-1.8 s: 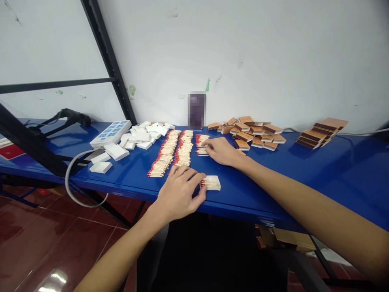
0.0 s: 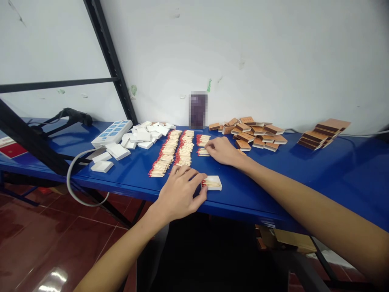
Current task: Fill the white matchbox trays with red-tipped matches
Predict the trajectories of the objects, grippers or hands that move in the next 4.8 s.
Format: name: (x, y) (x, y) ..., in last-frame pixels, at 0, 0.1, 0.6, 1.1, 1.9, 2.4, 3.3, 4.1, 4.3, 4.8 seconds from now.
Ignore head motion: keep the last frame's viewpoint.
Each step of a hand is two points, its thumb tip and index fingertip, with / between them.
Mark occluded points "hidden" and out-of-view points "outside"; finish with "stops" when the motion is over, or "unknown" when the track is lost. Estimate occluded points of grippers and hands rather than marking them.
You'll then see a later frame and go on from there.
right hand: (210, 148)/(208, 155) (210, 147)/(207, 154) (209, 147)/(202, 149) (208, 148)/(202, 149) (208, 147)/(202, 146) (208, 147)/(203, 149) (209, 146)/(202, 146) (208, 147)/(202, 149) (208, 148)/(203, 151) (213, 150)/(210, 154)

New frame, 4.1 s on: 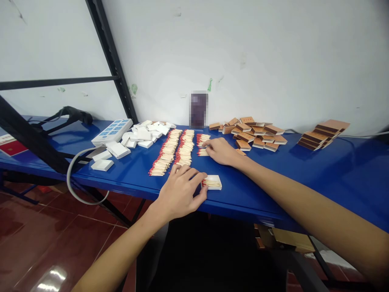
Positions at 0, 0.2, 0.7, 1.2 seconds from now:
right hand: (208, 147)/(202, 149) (208, 147)/(203, 151) (213, 149)/(210, 154) (214, 149)/(214, 154)

